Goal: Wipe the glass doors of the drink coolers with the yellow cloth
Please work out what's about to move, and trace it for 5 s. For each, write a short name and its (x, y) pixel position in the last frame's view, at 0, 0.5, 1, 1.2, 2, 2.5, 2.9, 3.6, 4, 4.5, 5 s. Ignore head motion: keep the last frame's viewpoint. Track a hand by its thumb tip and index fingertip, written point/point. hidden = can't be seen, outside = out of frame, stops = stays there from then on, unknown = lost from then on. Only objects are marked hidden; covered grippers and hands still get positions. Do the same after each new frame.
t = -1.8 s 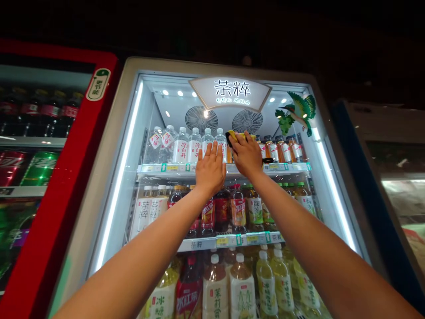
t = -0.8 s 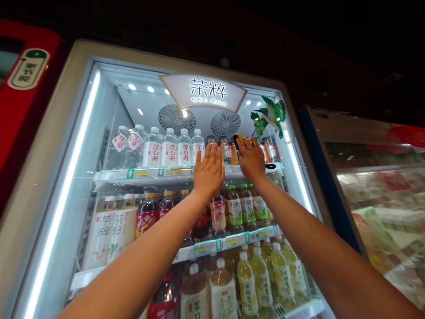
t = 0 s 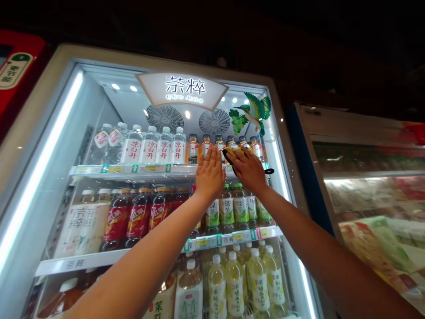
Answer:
yellow cloth with black trim: (235, 156) (244, 153) (261, 156) (277, 154) (272, 163) (281, 175) (283, 177) (275, 187) (263, 183) (249, 175) (234, 162)
left hand: (224, 169)/(220, 150) (235, 170)/(233, 149) (249, 173)/(248, 152) (250, 173)/(249, 153) (268, 183)/(265, 163) (272, 193)/(270, 172) (273, 199)/(272, 178) (255, 202)/(253, 179) (248, 201)/(245, 178) (237, 199)/(233, 177) (227, 197)/(222, 175)
right hand: (234, 164)/(227, 153) (243, 160)/(235, 149) (264, 162)/(254, 151) (279, 160)/(268, 149) (275, 170)/(265, 160) (284, 184)/(274, 172) (286, 186)/(277, 172) (279, 197)/(267, 184) (267, 194)/(257, 181) (252, 184)/(242, 172) (235, 170)/(226, 158)

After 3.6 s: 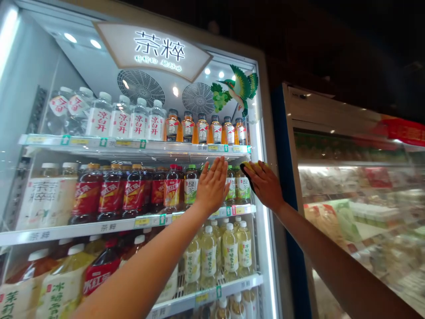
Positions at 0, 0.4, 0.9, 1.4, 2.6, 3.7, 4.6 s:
yellow cloth with black trim: (250, 170) (238, 166) (225, 157) (210, 143) (181, 159) (144, 157) (88, 138)
left hand: (228, 183)/(228, 161) (221, 182)/(220, 160) (210, 180)/(207, 158) (200, 177)/(196, 155) (170, 169)/(163, 146) (127, 171)/(119, 145) (80, 175)/(73, 150)
right hand: (252, 179)/(243, 167) (241, 176)/(233, 163) (227, 166)/(218, 154) (210, 151)/(202, 138) (184, 169)/(174, 158) (149, 164)/(139, 155) (91, 149)/(80, 134)

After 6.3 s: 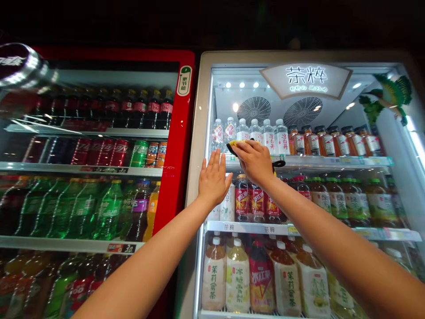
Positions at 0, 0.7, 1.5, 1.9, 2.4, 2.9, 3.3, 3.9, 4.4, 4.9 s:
yellow cloth with black trim: (236, 148) (223, 151) (199, 155) (194, 164) (194, 175) (217, 174) (230, 161) (250, 153) (271, 149) (312, 152)
left hand: (230, 174)/(224, 155) (212, 181)/(206, 161) (203, 193)/(196, 172) (201, 204)/(195, 182) (195, 207)/(188, 184) (213, 196)/(208, 173) (227, 180)/(226, 160) (243, 173)/(241, 155) (270, 165)/(267, 149) (314, 169)/(305, 153)
right hand: (239, 156)/(231, 147) (224, 154)/(217, 150) (201, 161)/(193, 156) (197, 172)/(189, 165) (197, 185)/(189, 177) (217, 187)/(207, 175) (235, 167)/(226, 158) (249, 164)/(240, 154) (276, 157)/(266, 148) (318, 163)/(305, 152)

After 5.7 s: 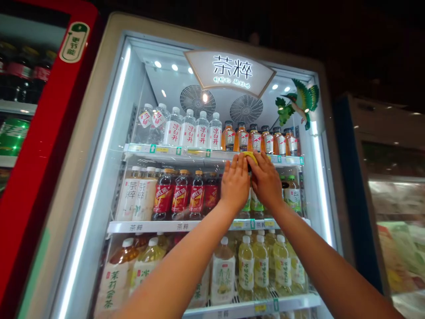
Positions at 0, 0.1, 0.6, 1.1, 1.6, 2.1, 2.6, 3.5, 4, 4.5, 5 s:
yellow cloth with black trim: (251, 159) (263, 164) (248, 156) (275, 177) (303, 176) (307, 163) (315, 173) (336, 188) (333, 193) (320, 193) (304, 196)
left hand: (247, 175)/(246, 158) (258, 179)/(258, 163) (241, 175)/(244, 158) (266, 195)/(273, 177) (294, 190)/(301, 174) (301, 179)/(307, 164) (307, 189)/(313, 174) (327, 202)/(334, 188) (320, 211)/(330, 196) (312, 212)/(316, 196) (298, 217)/(301, 198)
right hand: (253, 173)/(246, 157) (262, 178)/(257, 161) (253, 168)/(240, 154) (277, 191)/(268, 173) (302, 188)/(298, 170) (313, 176)/(304, 162) (318, 185)/(308, 170) (335, 202)/(331, 185) (333, 203)/(328, 186) (322, 205)/(320, 188) (306, 208)/(301, 191)

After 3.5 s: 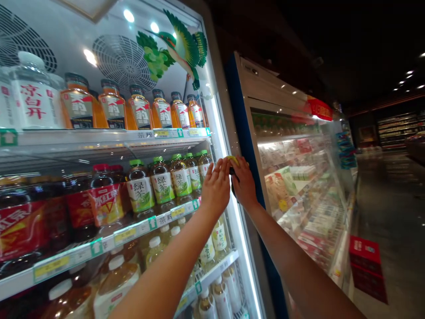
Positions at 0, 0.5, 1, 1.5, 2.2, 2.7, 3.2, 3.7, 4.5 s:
yellow cloth with black trim: (232, 162) (229, 169) (215, 173) (195, 182) (153, 192) (123, 203) (83, 204) (27, 227) outside
left hand: (225, 180)/(230, 163) (218, 191)/(226, 173) (209, 196)/(212, 177) (189, 211)/(192, 185) (134, 235)/(123, 200) (100, 252)/(79, 216) (33, 286)/outside outside unknown
right hand: (234, 176)/(229, 160) (231, 179)/(225, 162) (219, 184)/(212, 168) (201, 195)/(190, 178) (159, 209)/(139, 192) (124, 224)/(105, 202) (74, 233)/(62, 203) (7, 259)/outside outside

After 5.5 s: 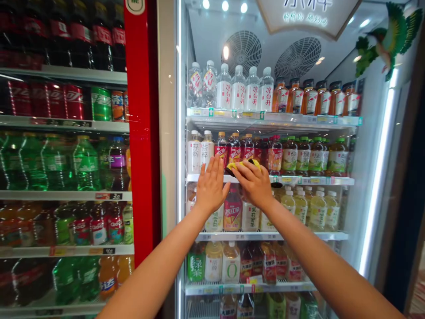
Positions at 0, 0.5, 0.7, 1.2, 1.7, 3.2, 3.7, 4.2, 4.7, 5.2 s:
yellow cloth with black trim: (240, 167) (219, 163) (227, 161) (203, 159) (193, 163) (185, 183) (192, 186) (214, 196) (240, 185) (267, 170)
left hand: (228, 182)/(223, 158) (205, 186)/(200, 163) (202, 189)/(196, 167) (193, 194)/(180, 171) (186, 205)/(170, 180) (185, 201)/(180, 181) (192, 209)/(187, 190) (211, 218)/(210, 201) (236, 205)/(239, 186) (262, 189)/(266, 169)
right hand: (241, 178)/(230, 169) (220, 174)/(207, 163) (228, 169)/(216, 160) (204, 167)/(192, 161) (189, 170)/(180, 169) (186, 193)/(177, 187) (196, 200)/(182, 191) (219, 213)/(208, 199) (243, 203)/(242, 188) (270, 188)/(272, 173)

